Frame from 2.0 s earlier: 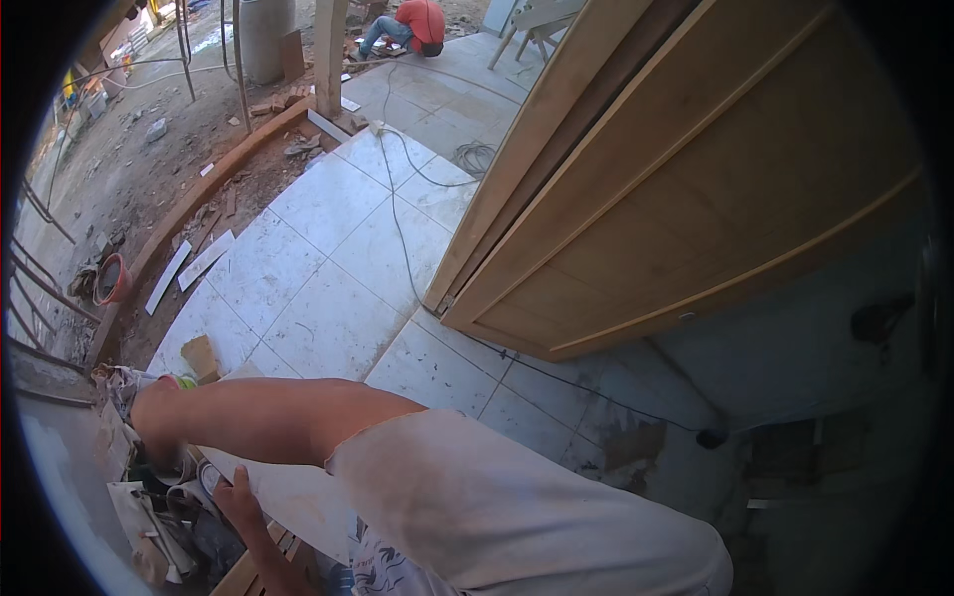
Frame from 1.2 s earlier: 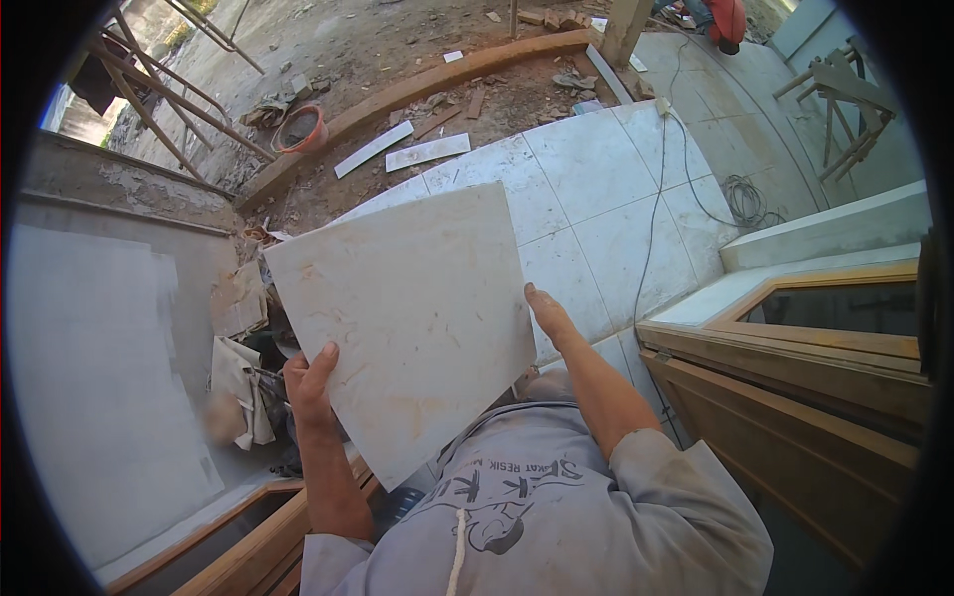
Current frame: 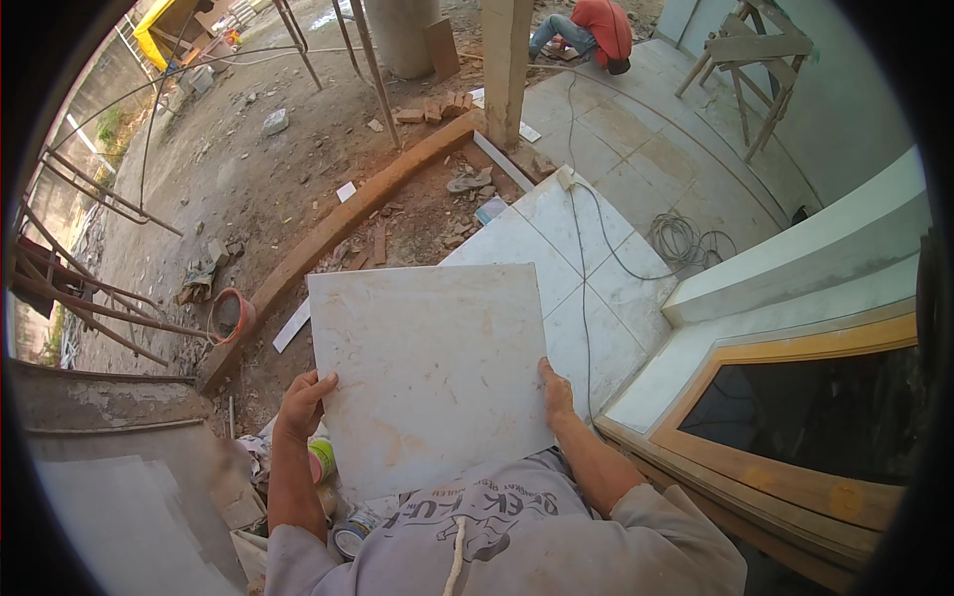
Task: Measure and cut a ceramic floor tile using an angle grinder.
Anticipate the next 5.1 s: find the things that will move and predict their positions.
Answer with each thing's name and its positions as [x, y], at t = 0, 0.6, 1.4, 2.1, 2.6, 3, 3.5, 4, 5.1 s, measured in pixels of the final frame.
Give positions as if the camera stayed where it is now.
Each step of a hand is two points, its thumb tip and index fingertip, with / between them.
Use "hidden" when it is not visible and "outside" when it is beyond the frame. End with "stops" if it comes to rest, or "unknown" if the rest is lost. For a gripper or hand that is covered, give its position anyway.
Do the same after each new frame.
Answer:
large white ceramic tile: [432, 372] [477, 243] [551, 138] [608, 101] [635, 60] [635, 40] [609, 22] [532, 2] outside
left hand: [332, 378]/[345, 374] [421, 206]/[424, 212] [533, 84]/[530, 96] [588, 46]/[580, 55] [604, 14]/[601, 22] [616, 4]/[613, 10] outside outside outside
right hand: [542, 361]/[529, 372] [559, 284]/[545, 300] [606, 198]/[592, 212] [663, 161]/[644, 167] [683, 113]/[665, 116] [682, 77]/[667, 85] [652, 49]/[642, 61] [576, 19]/[571, 32] unknown

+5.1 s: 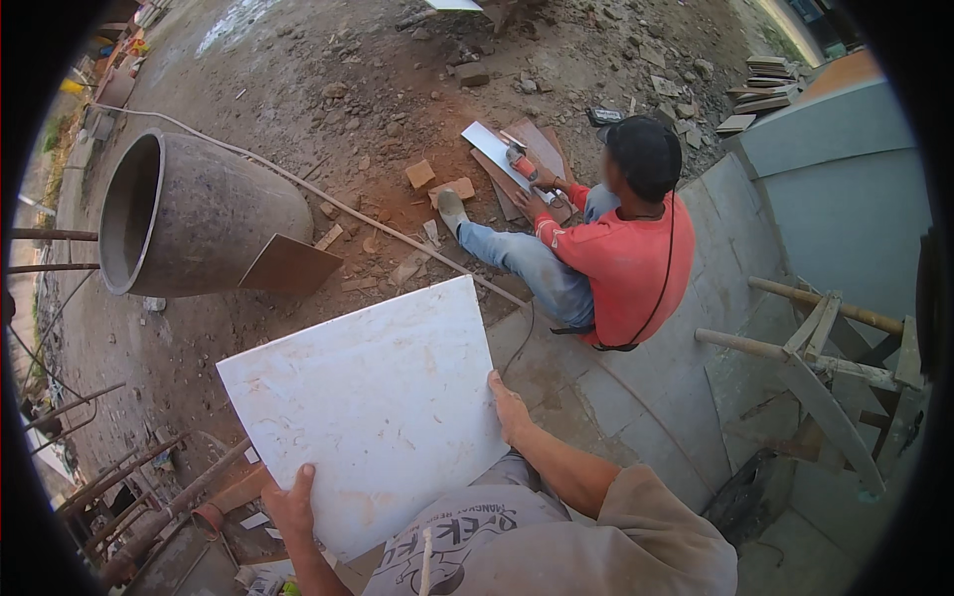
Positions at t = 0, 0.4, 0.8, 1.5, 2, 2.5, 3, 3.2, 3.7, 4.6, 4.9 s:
large white ceramic tile: [373, 410] [372, 408] [368, 409] [367, 418] [367, 420] [370, 418] [372, 419] [371, 419] [369, 415] [361, 428] [359, 431]

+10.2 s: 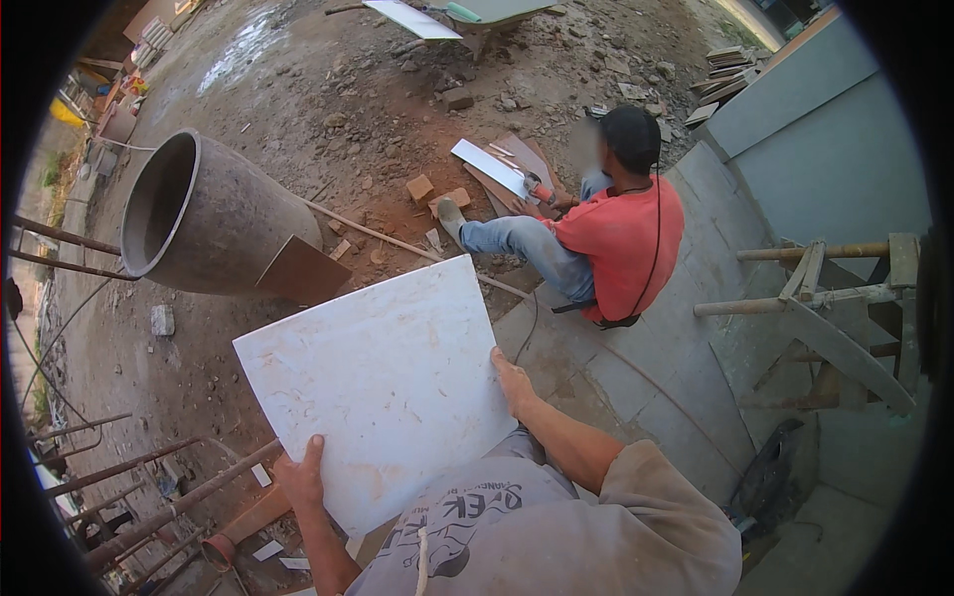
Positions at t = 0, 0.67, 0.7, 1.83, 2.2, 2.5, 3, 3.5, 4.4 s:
large white ceramic tile: [382, 386] [379, 389] [378, 390] [322, 415] [284, 433] [353, 454] [446, 495] [457, 540] [439, 565]
right hand: [494, 348]/[486, 364] [494, 350]/[485, 368] [494, 350]/[485, 369] [434, 312]/[424, 317] [355, 351]/[371, 333] [422, 359]/[426, 344] [532, 382]/[515, 382] [516, 439]/[502, 436] [515, 493]/[508, 480]

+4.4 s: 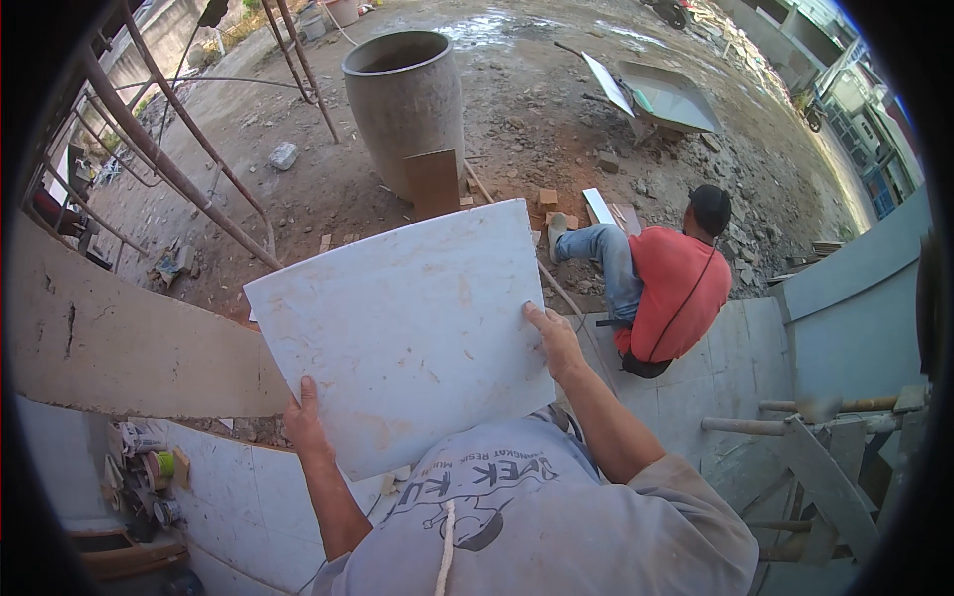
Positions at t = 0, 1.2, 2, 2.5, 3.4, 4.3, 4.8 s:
large white ceramic tile: [410, 335] [373, 382] [372, 405] [382, 385] [399, 353] [410, 326] [408, 278]
left hand: [304, 377]/[301, 367] [287, 464]/[296, 461] [296, 500]/[308, 497] [291, 465]/[302, 462] [297, 425]/[307, 425] [300, 390]/[311, 393] [296, 306]/[310, 307]
right hand: [529, 304]/[521, 315] [460, 315]/[461, 327] [438, 334]/[443, 350] [458, 325]/[462, 339] [481, 302]/[482, 319] [491, 280]/[488, 298] [501, 259]/[500, 275]

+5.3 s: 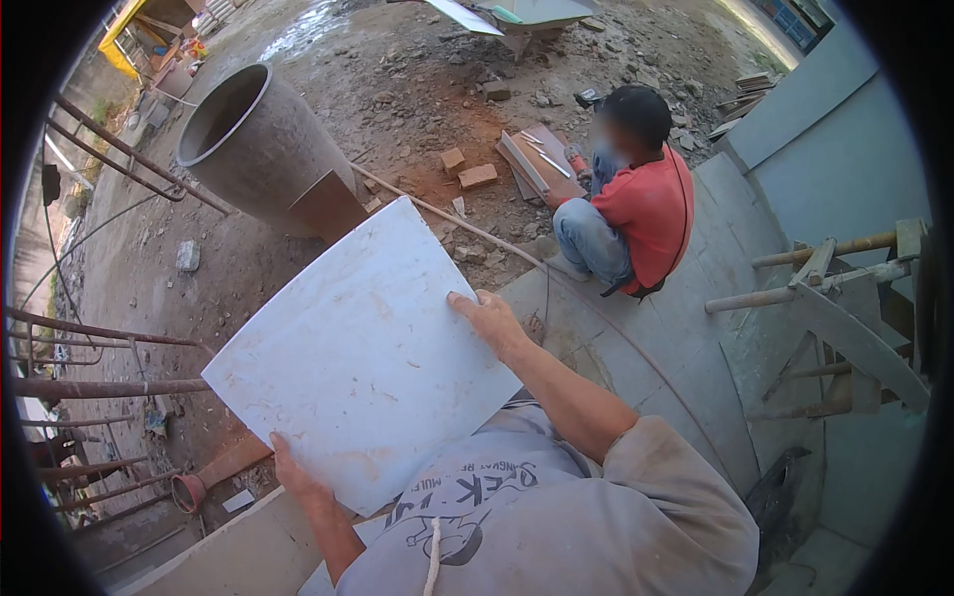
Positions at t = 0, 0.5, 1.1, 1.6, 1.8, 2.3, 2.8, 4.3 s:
large white ceramic tile: [364, 358] [391, 403] [366, 387] [350, 354] [347, 361] [329, 384] [363, 413] [629, 530]
cream power strip with cord: hidden hidden hidden hidden hidden [422, 493] hidden [490, 485]
left hand: [274, 436]/[288, 417] [326, 508]/[335, 487] [294, 479]/[304, 462] [259, 439]/[268, 425] [273, 454]/[282, 440] [281, 471]/[291, 460] [317, 494]/[326, 482] [659, 578]/[675, 565]
right hand: [450, 296]/[457, 304] [435, 320]/[450, 323] [421, 315]/[435, 324] [419, 302]/[430, 306] [404, 301]/[420, 306] [375, 318]/[390, 321] [418, 301]/[422, 302] [499, 496]/[497, 494]

